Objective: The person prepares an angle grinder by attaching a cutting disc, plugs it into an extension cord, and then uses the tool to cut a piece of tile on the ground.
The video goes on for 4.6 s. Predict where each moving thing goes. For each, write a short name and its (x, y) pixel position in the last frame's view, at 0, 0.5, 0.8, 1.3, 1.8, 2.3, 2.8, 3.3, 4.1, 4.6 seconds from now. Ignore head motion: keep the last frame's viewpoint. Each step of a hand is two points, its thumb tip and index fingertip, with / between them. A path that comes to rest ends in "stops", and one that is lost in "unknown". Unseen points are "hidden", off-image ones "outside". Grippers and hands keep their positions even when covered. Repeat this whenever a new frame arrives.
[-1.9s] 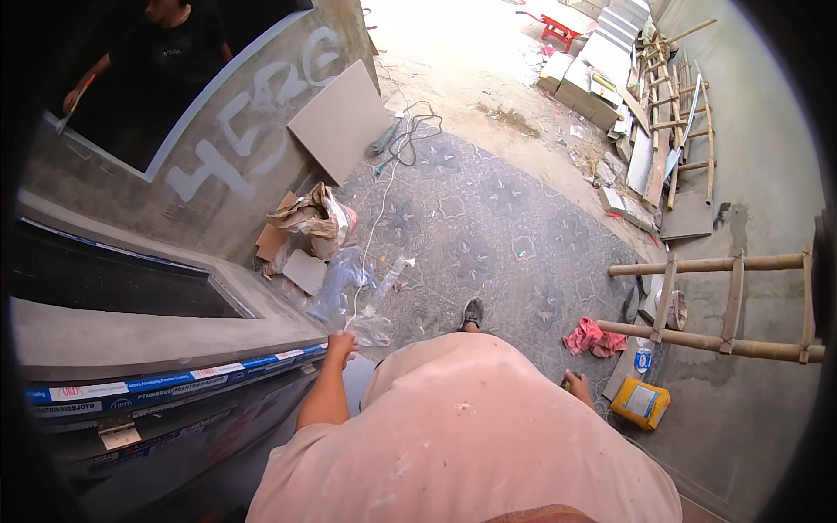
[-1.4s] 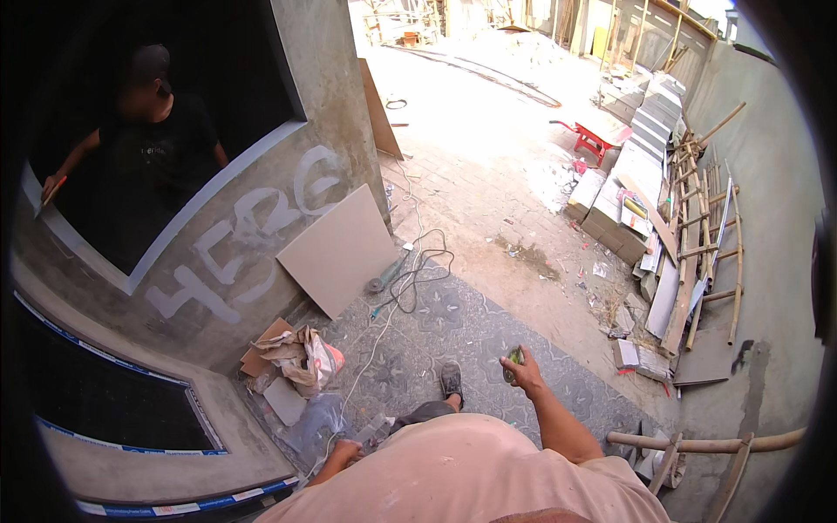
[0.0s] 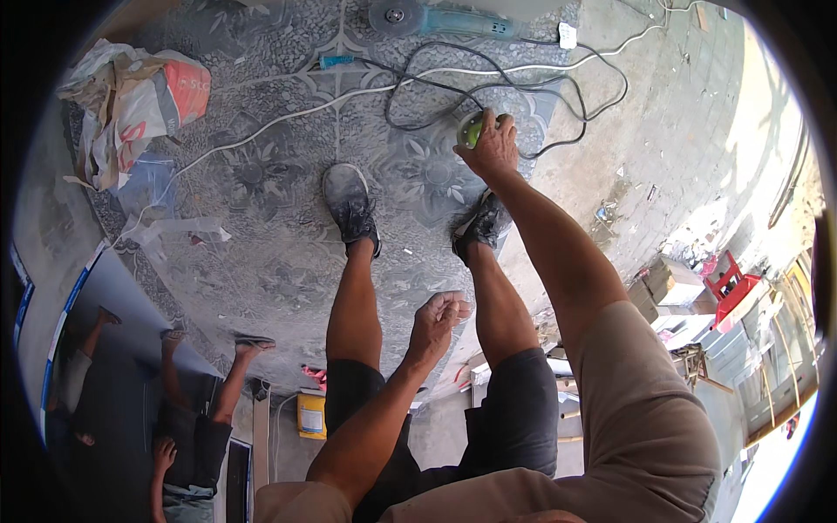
teal angle grinder with black cord: (451, 22) (439, 21) (439, 28) (426, 168) (390, 242) (388, 263) (383, 267) (383, 268) (376, 269) (372, 268)
green and silver cutting disc: (476, 131) (444, 132) stops
worn grey disc: (395, 16) (395, 16) (404, 19) (416, 115) (381, 182) (371, 191) (366, 195) (366, 198) (359, 200) (360, 204)
small metal lock nut: (394, 16) (394, 16) (398, 18) (412, 113) (373, 184) (355, 194) (334, 208) (327, 212) stops
left hand: (457, 303)/(464, 298) (447, 265)/(458, 264) (435, 254)/(446, 252) (377, 210)/(366, 188) (408, 229)/(363, 192) (406, 246)/(375, 198) (396, 247)/(371, 197) (394, 249)/(368, 199) (389, 250)/(367, 199) (384, 251)/(362, 197)
right hand: (456, 148)/(486, 112) (446, 46)/(454, 5) (448, 42)/(454, 18) (428, 208)/(453, 173) (404, 281)/(416, 239) (372, 209)/(380, 187) (374, 218)/(362, 174) (374, 213)/(359, 160) (368, 222)/(343, 172) (368, 219)/(352, 166)

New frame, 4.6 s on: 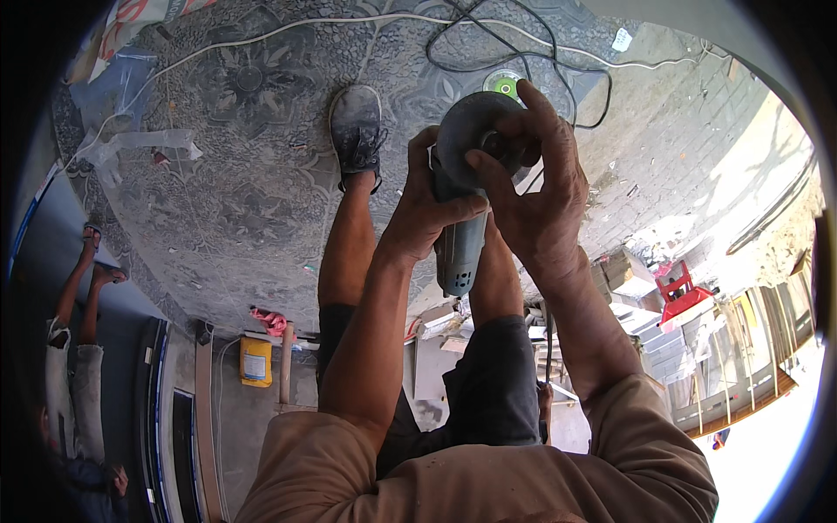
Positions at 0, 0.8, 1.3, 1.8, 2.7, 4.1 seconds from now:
teal angle grinder with black cord: (459, 220) (460, 213) (450, 198) (443, 192) (551, 434) hidden
green and silver cutting disc: (504, 86) (504, 86) (504, 86) (508, 87) (649, 299) hidden
worn grey disc: (484, 139) (506, 145) hidden hidden hidden hidden
left hand: (483, 202)/(443, 129) (484, 208)/(455, 138) (472, 194)/(435, 132) (464, 188)/(428, 130) (595, 462)/(594, 274) unknown
right hand: (493, 160)/(515, 91) (550, 126)/(540, 140) (545, 34)/(544, 39) (482, 92)/(522, 102) (630, 272)/(616, 265) unknown

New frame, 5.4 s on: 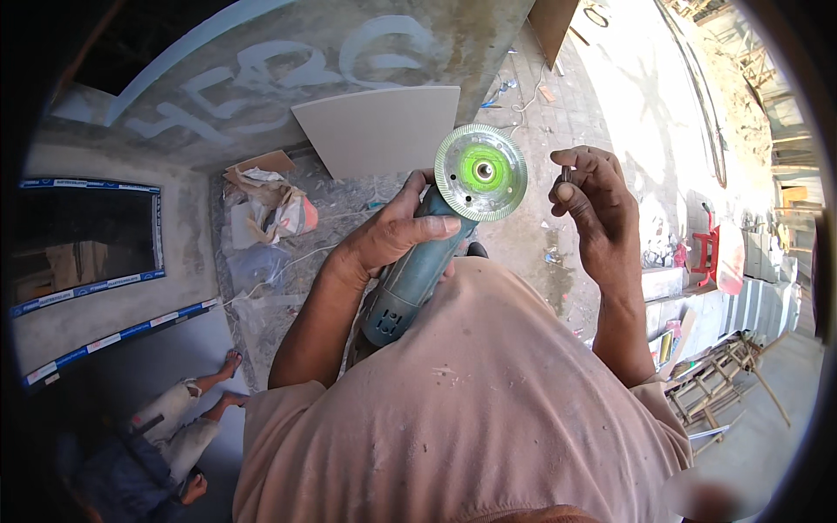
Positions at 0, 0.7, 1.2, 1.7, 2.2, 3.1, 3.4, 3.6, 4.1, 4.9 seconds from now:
teal angle grinder with black cord: (418, 259) (416, 263) (420, 260) (420, 253) (413, 238) (408, 228) (406, 233) (404, 237) (403, 242) (400, 245)
green and silver cutting disc: (481, 171) (481, 177) (488, 176) (485, 166) (477, 151) (465, 141) (463, 145) (461, 148) (456, 151) (449, 153)
small metal lock nut: (565, 178) (491, 175) (493, 173) (491, 161) (483, 147) (471, 138) (465, 142) (464, 145) (457, 148) (458, 155)
left hand: (457, 223)/(452, 178) (455, 225)/(451, 182) (457, 225)/(455, 185) (457, 215)/(458, 172) (446, 199)/(449, 158) (437, 198)/(447, 151) (434, 204)/(446, 152) (434, 207)/(444, 157) (427, 214)/(440, 153) (427, 223)/(435, 160)
right hand: (560, 187)/(555, 164) (487, 194)/(490, 166) (490, 196)/(500, 160) (492, 183)/(505, 151) (530, 166)/(506, 130) (521, 166)/(499, 138) (511, 170)/(499, 145) (507, 172)/(494, 145) (497, 175)/(487, 143) (458, 171)/(481, 162)

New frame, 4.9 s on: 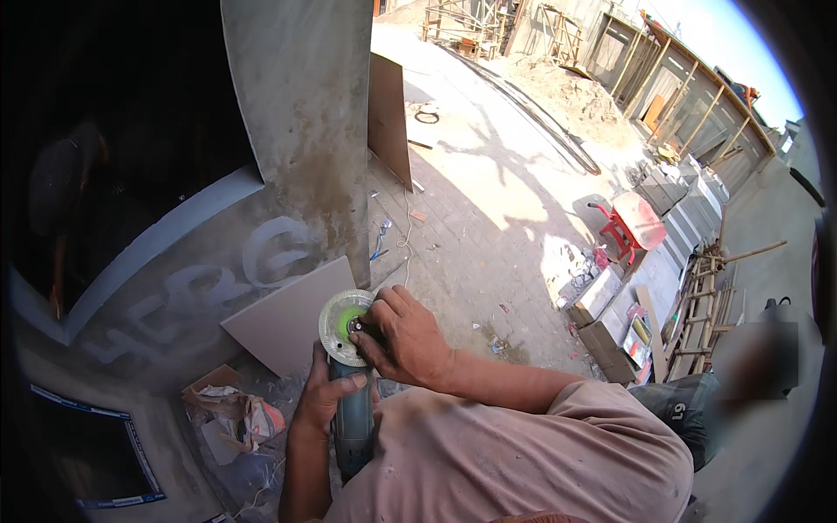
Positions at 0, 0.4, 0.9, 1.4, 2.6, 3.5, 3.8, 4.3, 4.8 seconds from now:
teal angle grinder with black cord: (352, 405) (349, 403) (348, 394) (351, 390) (347, 378) (332, 401) (337, 408) (336, 384) (280, 328)
green and silver cutting disc: (352, 327) (352, 322) (353, 323) (353, 326) (359, 306) (335, 324) (334, 327) (327, 309) (167, 255)
small metal lock nut: (357, 327) (357, 321) hidden hidden hidden hidden hidden hidden (153, 241)
left hand: (360, 382)/(346, 335) (357, 375)/(343, 331) (355, 371)/(365, 334) (357, 375)/(369, 336) (363, 367)/(347, 311) (345, 375)/(356, 329) (347, 392)/(356, 333) (344, 353)/(338, 306) (218, 299)/(234, 251)
right hand: (363, 337)/(373, 323) (359, 333)/(377, 320) (368, 371)/(331, 344) (363, 369)/(331, 337) (380, 323)/(377, 307) (351, 375)/(301, 320) (338, 376)/(301, 319) (343, 335)/(312, 268) (425, 301)/(389, 318)

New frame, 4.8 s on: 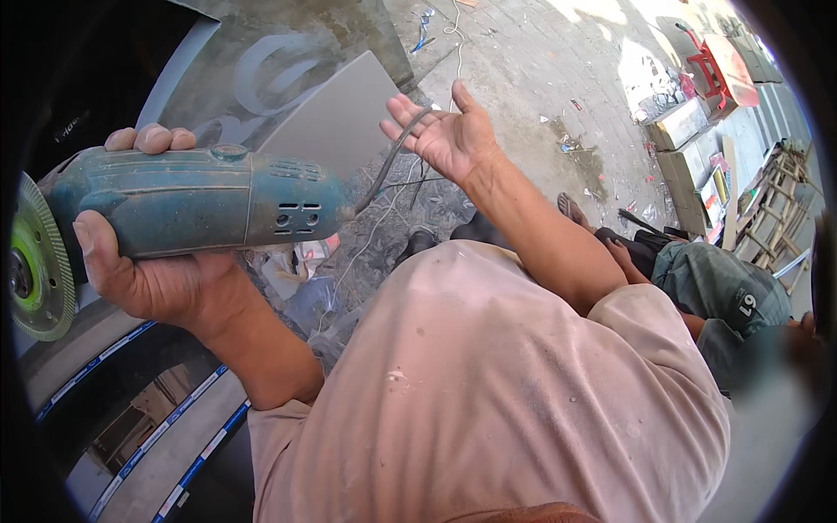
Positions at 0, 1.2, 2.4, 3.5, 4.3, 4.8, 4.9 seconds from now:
teal angle grinder with black cord: (196, 203) outside outside hidden hidden outside outside
green and silver cutting disc: (33, 261) outside outside hidden hidden outside outside
left hand: (87, 246)/(115, 152) outside outside unknown
right hand: (462, 88)/(417, 113) (681, 7)/(678, 8) (696, 75)/(695, 73) unknown

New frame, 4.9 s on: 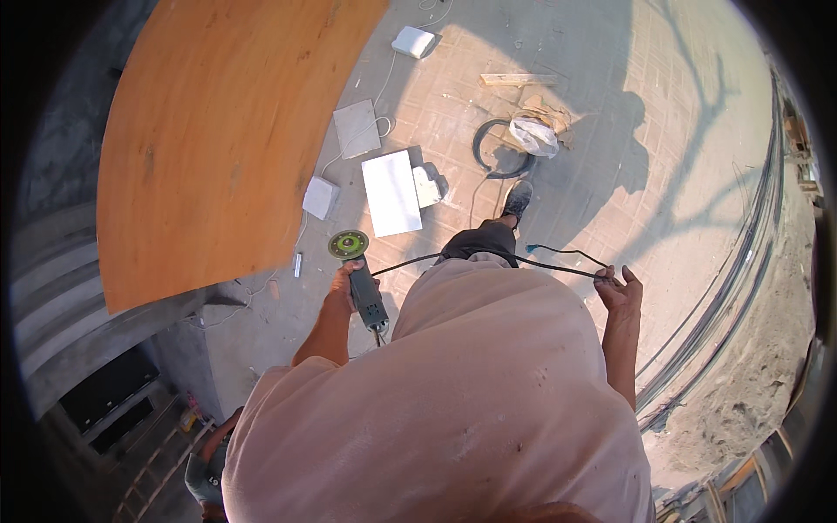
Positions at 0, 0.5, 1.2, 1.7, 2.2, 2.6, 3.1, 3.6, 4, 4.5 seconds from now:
teal angle grinder with black cord: (365, 290) (455, 201) (562, 163) (528, 38) outside outside outside (480, 2) hidden hidden
green and silver cutting disc: (348, 245) (429, 156) (517, 133) (480, 22) outside outside outside (488, 1) hidden hidden
small metal lock nut: (348, 243) (428, 155) (517, 133) (480, 22) outside outside hidden hidden hidden hidden
left hand: (361, 261)/(367, 267) (447, 169)/(445, 184) (542, 134)/(538, 151) (503, 21)/(504, 34) outside outside outside (483, 3)/(469, 2) outside outside
right hand: (622, 267)/(609, 270) (752, 176)/(754, 180) unknown

